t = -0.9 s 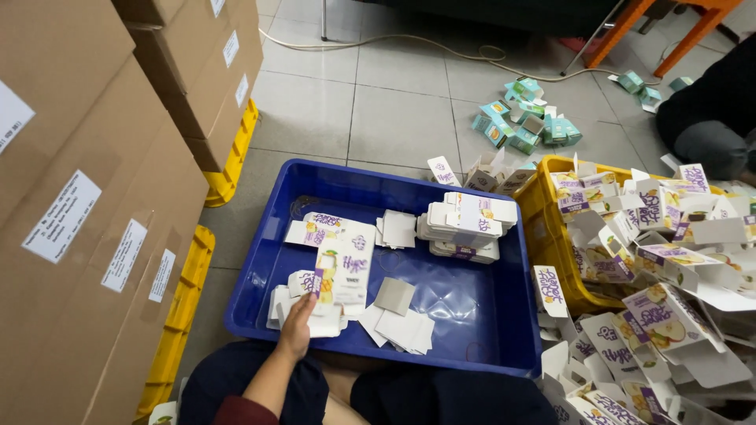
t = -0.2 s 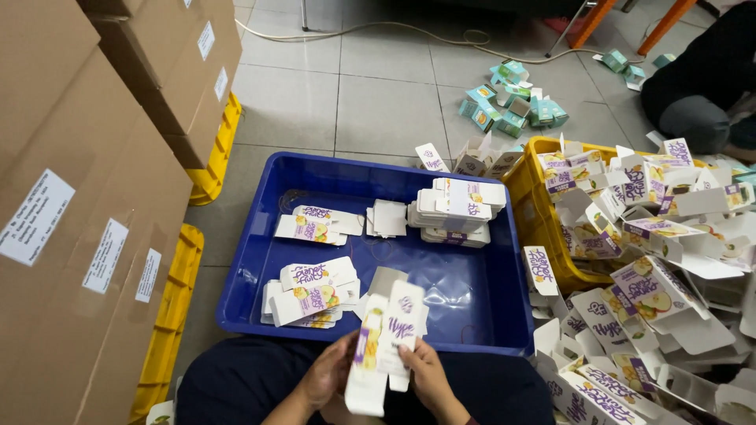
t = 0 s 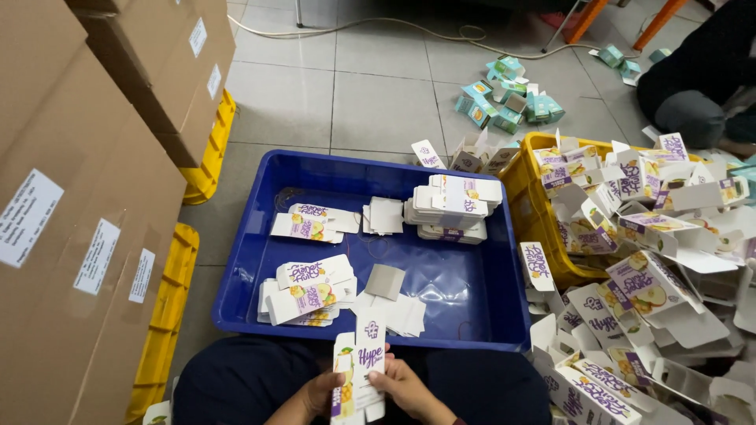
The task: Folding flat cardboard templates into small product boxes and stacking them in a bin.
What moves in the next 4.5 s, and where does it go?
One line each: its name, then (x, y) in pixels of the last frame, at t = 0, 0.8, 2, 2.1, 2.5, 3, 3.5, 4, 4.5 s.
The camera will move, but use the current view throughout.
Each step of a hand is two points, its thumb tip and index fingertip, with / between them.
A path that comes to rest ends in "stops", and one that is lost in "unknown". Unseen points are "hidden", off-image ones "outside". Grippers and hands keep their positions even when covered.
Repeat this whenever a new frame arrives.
white and purple Hype product box: (358, 366) (338, 336) (339, 330) (340, 331) (340, 350) (353, 353) (357, 368) (360, 375) (361, 376)
small grey cardboard insert: (384, 281) (378, 281) (374, 304) stops
left hand: (339, 379)/(365, 366) (334, 344)/(333, 321) (340, 328)/(311, 291) (336, 327)/(312, 291) (288, 315)/(349, 314) (331, 361)/(345, 303) (361, 360)/(355, 337) (368, 371)/(364, 346) (368, 374)/(357, 322)
right hand: (373, 378)/(364, 377) (383, 303)/(389, 281) (367, 352)/(366, 309) (354, 373)/(360, 314) (382, 358)/(369, 346) (395, 348)/(398, 316) (382, 359)/(379, 343) (387, 355)/(379, 332) (393, 341)/(384, 333)

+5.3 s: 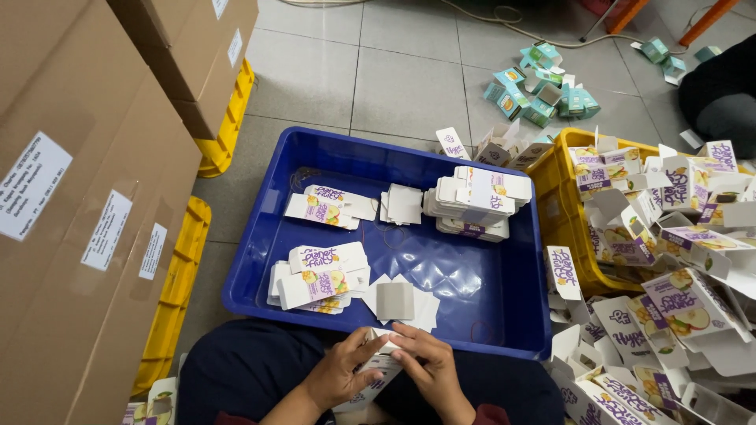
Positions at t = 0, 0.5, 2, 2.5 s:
left hand: (385, 375)/(391, 336) (384, 372)/(389, 329) (376, 355)/(375, 335) (354, 347)/(377, 335)
right hand: (393, 356)/(389, 337) (399, 356)/(387, 337) (398, 359)/(394, 349) (403, 398)/(395, 362)

